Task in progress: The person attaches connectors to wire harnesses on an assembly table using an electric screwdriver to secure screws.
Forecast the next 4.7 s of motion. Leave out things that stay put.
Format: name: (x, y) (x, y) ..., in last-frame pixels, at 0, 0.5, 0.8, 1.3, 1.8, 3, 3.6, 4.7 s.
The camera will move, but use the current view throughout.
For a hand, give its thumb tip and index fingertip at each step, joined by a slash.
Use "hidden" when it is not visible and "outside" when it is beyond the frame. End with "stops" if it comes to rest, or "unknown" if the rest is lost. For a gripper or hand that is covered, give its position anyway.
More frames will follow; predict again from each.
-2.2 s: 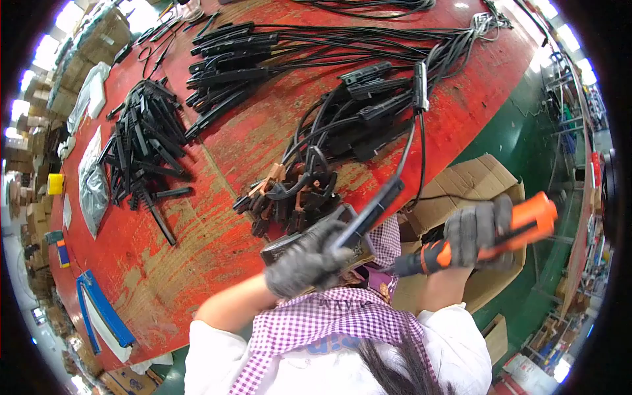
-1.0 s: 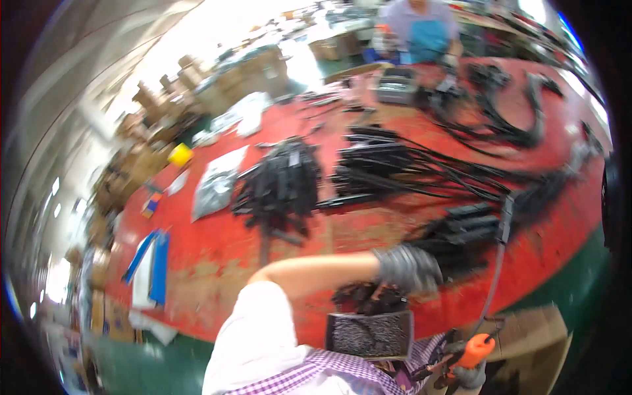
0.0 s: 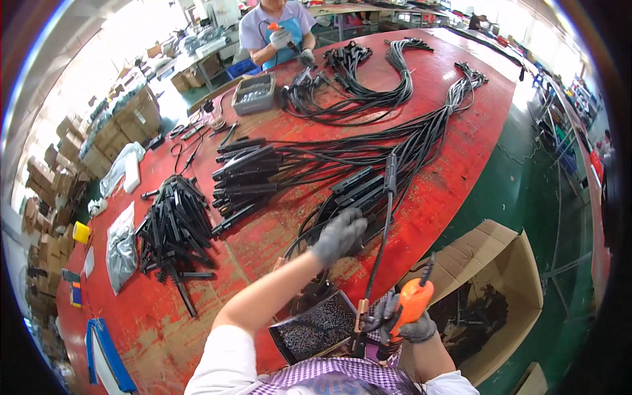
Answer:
orange electric screwdriver: (407, 314) (400, 306) (390, 299) (372, 299) (384, 315) (361, 303) (377, 313) (355, 307)
black electrode holder with cable: (361, 321) (360, 314) (350, 285) (310, 289) (287, 278) stops
left hand: (368, 232)/(367, 223) (386, 185)/(386, 191) (354, 248)/(362, 250) (310, 282)/(330, 291) (279, 282)/(307, 281) (282, 282)/(303, 278) (285, 284)/(305, 284) (306, 311)/(304, 283)
right hand: (404, 333)/(388, 313) (392, 326)/(380, 301) (387, 317)/(372, 300) (370, 300)/(360, 288) (390, 324)/(394, 294) (364, 303)/(373, 279) (405, 320)/(407, 284) (390, 327)/(388, 283)

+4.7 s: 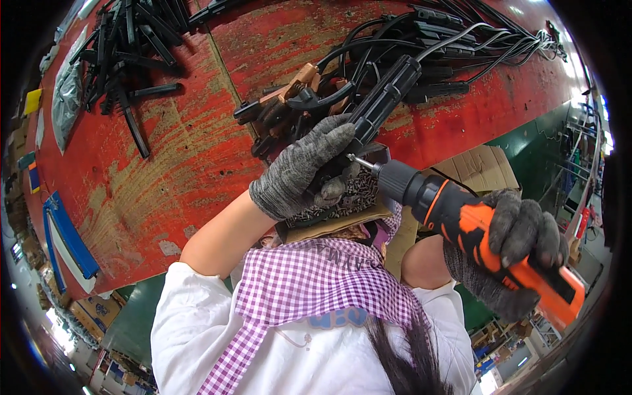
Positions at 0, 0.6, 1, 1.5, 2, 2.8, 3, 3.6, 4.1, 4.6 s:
orange electric screwdriver: (479, 235) (478, 264) (512, 284) (494, 241) (489, 229) (481, 225) (466, 225) (461, 223) (443, 192) (450, 185)
black electrode holder with cable: (367, 118) (378, 122) (431, 135) outside (253, 31) stops
black electrode holder with cable: hidden hidden hidden hidden (309, 99) (312, 44) (384, 197) (373, 193) (377, 151) (364, 129)
left hand: (346, 175)/(358, 128) (360, 143)/(366, 124) (380, 177)/(381, 134) outside (352, 81)/(341, 84) (366, 23)/(351, 34) (410, 172)/(402, 180) (458, 49)/(453, 33) (378, 121)/(380, 120) (360, 123)/(379, 131)
right hand: (534, 314)/(561, 254) (466, 347)/(528, 310) (515, 338)/(541, 311) (495, 253)/(500, 222) (490, 237)/(494, 207) (477, 238)/(476, 200) (453, 247)/(447, 206) (443, 257)/(435, 215) (451, 200)/(428, 173) (457, 186)/(436, 157)

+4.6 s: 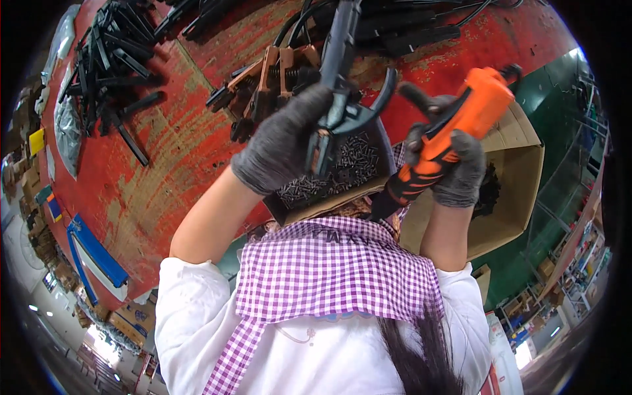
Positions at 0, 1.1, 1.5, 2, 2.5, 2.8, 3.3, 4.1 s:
orange electric screwdriver: (446, 140) (442, 174) (436, 174) (488, 223) (493, 214) (495, 219) (486, 224) (486, 230)
black electrode holder with cable: (331, 94) (309, 96) (313, 92) (331, 108) (351, 113) stops
left hand: (321, 88)/(352, 92) (273, 105)/(310, 91) (277, 105)/(312, 93) (296, 109)/(340, 112) (309, 133)/(344, 124) (317, 138)/(344, 123) (335, 138)/(345, 121) (333, 129)/(347, 120)
right hand: (453, 140)/(426, 110) (452, 189)/(462, 141) (447, 188)/(458, 140) (545, 293)/(564, 229) (551, 303)/(578, 245) (551, 309)/(576, 245) (530, 325)/(576, 253) (519, 337)/(575, 282)

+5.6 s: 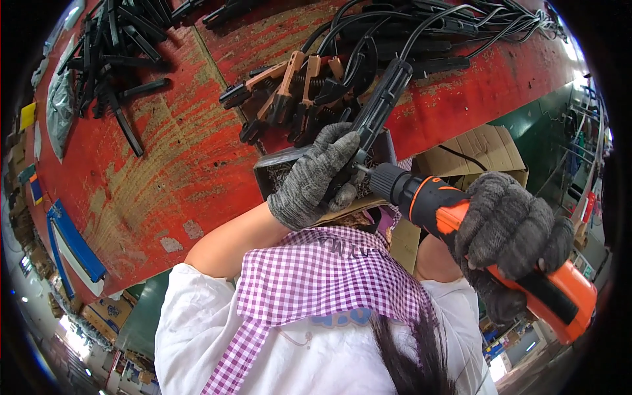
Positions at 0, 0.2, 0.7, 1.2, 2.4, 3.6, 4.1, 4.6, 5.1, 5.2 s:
orange electric screwdriver: (484, 245) (505, 243) (507, 219) (503, 209) (507, 217) (458, 166) (446, 166) (468, 202) (458, 202) (453, 196)
black electrode holder with cable: (367, 126) (372, 123) outside outside hidden hidden hidden hidden hidden hidden
black electrode holder with cable: hidden hidden hidden (309, 84) outside (377, 124) (383, 135) (315, 94) (335, 101) (336, 103)
left hand: (350, 140)/(357, 132) (360, 147)/(358, 135) outside (329, 63)/(319, 59) outside (396, 92)/(390, 86) (376, 153)/(394, 124) (292, 74)/(337, 80) (305, 100)/(337, 106) (308, 107)/(337, 108)
right hand: (494, 319)/(541, 271) (501, 301)/(558, 259) (532, 239)/(540, 199) (528, 225)/(531, 186) (528, 229)/(531, 189) (465, 183)/(439, 146) (474, 156)/(444, 128) (487, 212)/(498, 174) (472, 211)/(485, 174) (466, 206)/(477, 168)

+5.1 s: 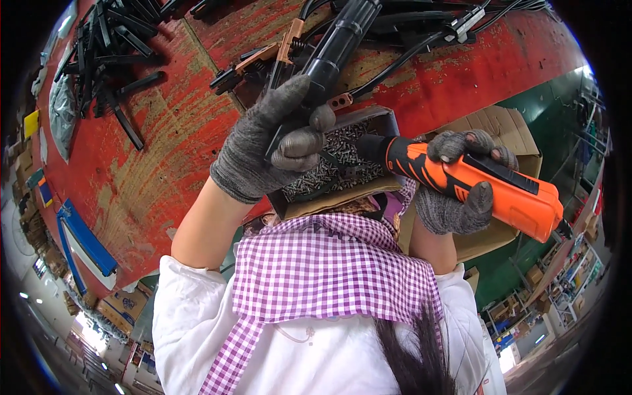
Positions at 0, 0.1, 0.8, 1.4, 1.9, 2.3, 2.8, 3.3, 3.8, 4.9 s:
orange electric screwdriver: (466, 183) (460, 176) (480, 200) (487, 187) (493, 189) (493, 182) (488, 211) (502, 192) (519, 194) (502, 212)
black electrode holder with cable: (321, 74) (324, 76) (333, 88) (342, 96) (341, 94) (345, 91) (350, 96) (343, 89) outside hidden
left hand: (287, 75)/(325, 79) (292, 83)/(327, 83) (303, 92)/(331, 105) (312, 97)/(347, 112) (322, 111)/(341, 100) (328, 114)/(339, 102) (327, 107)/(336, 105) (339, 123)/(339, 111) outside (429, 192)/(436, 163)
right hand: (483, 193)/(496, 151) (476, 187)/(488, 143) (524, 251)/(543, 186) (568, 268)/(581, 188) (565, 263)/(579, 194) (567, 249)/(580, 179) (527, 306)/(570, 226) (520, 273)/(567, 198) (552, 214)/(558, 174) (477, 244)/(478, 196)

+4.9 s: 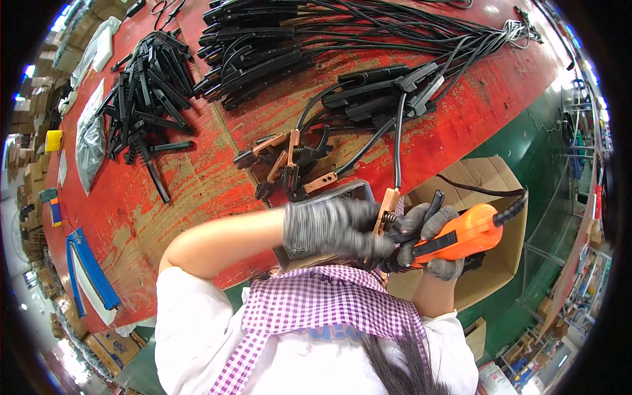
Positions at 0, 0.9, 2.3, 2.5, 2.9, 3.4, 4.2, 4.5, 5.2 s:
orange electric screwdriver: (449, 241) (425, 207) (432, 230) (420, 224) (418, 223) (411, 216) (436, 234) (424, 225) (418, 228)
black electrode holder with cable: (385, 222) (361, 178) (307, 162) (318, 161) (315, 167) (317, 167) (320, 175) (325, 173) (328, 174)
left hand: (389, 237)/(396, 216) (373, 141)/(371, 150) (293, 162)/(329, 165) (291, 169)/(322, 166) (291, 167)/(316, 170) (294, 169)/(319, 170) (298, 172)/(323, 181) (301, 176)/(325, 179) (310, 183)/(325, 176)
right hand: (431, 269)/(429, 234) (424, 223)/(407, 195) (444, 236)/(455, 203) (429, 230)/(439, 198) (427, 225)/(439, 194) (418, 216)/(432, 185) (494, 271)/(498, 220) (498, 267)/(500, 206) (481, 284)/(484, 218)

